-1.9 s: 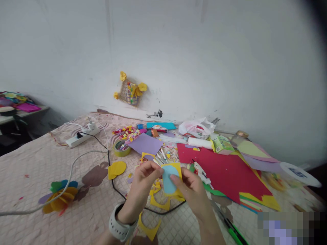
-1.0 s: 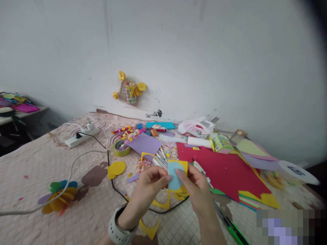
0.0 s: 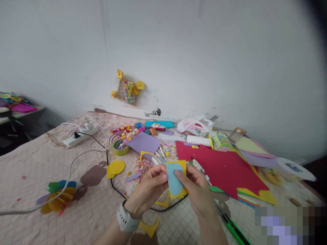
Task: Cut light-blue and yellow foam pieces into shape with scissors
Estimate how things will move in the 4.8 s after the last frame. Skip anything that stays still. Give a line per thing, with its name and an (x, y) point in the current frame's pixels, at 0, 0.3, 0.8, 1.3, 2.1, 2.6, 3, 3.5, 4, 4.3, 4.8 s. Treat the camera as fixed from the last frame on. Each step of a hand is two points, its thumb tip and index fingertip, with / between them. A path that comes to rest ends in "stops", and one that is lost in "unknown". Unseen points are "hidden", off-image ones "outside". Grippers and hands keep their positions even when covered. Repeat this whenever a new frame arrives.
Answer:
stacked light-blue and yellow foam pieces: (176, 178) (178, 177) (179, 174) (172, 176) (151, 163) (145, 160) (165, 168) (166, 172) (163, 173) (141, 158) (145, 162)
scissors with yellow and red handles: hidden hidden hidden hidden (173, 175) (174, 165) (198, 168) (192, 169) (188, 171) (171, 175) (163, 181)
left hand: (168, 176)/(169, 174) (172, 184)/(171, 181) (174, 180)/(171, 184) (175, 188)/(176, 182) (158, 165)/(159, 163) (152, 161)/(152, 159) (173, 170)/(173, 167) (177, 178)/(177, 172) (174, 177)/(174, 176) (150, 158)/(150, 158) (154, 161)/(152, 163)
right hand: (176, 170)/(173, 170) (177, 169)/(176, 172) (178, 168)/(179, 173) (172, 174)/(174, 177) (173, 169)/(175, 169) (175, 164)/(175, 161) (178, 170)/(186, 168) (176, 173)/(183, 170) (170, 176)/(180, 171) (162, 181)/(162, 171) (155, 192)/(151, 176)

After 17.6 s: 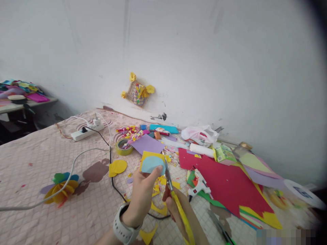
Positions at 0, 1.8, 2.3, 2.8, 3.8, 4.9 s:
stacked light-blue and yellow foam pieces: (153, 164) (156, 166) (157, 166) (157, 167) (162, 171) (149, 162)
scissors with yellow and red handles: (172, 191) hidden (178, 194) (179, 195) (204, 191) (173, 207)
left hand: (161, 166)/(162, 164) (163, 167)/(164, 167) (164, 169)/(165, 169) (165, 169)/(164, 171) (171, 176)/(171, 177) (158, 162)/(156, 166)

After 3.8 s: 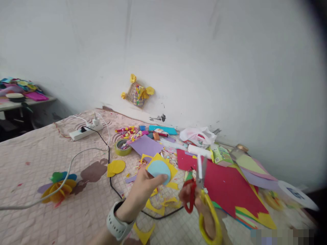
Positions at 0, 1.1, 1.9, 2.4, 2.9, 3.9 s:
stacked light-blue and yellow foam pieces: (160, 170) (148, 161) (158, 172) stops
scissors with yellow and red handles: (201, 191) (171, 207) (174, 200) (177, 196) stops
left hand: (169, 176)/(169, 176) (156, 162)/(155, 166) (168, 172)/(167, 175) (168, 174)/(167, 178) stops
right hand: (193, 195)/(187, 193) (161, 221)/(159, 217) unknown

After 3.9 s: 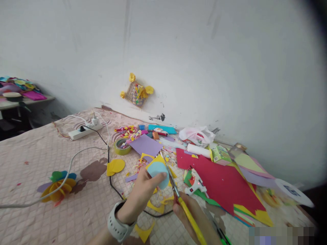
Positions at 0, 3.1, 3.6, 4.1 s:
stacked light-blue and yellow foam pieces: (158, 172) (158, 175) (156, 172) (170, 193)
scissors with yellow and red handles: (178, 196) hidden hidden (187, 173)
left hand: (167, 174)/(164, 177) (165, 177)/(164, 175) (164, 174)/(161, 175) (171, 200)/(170, 199)

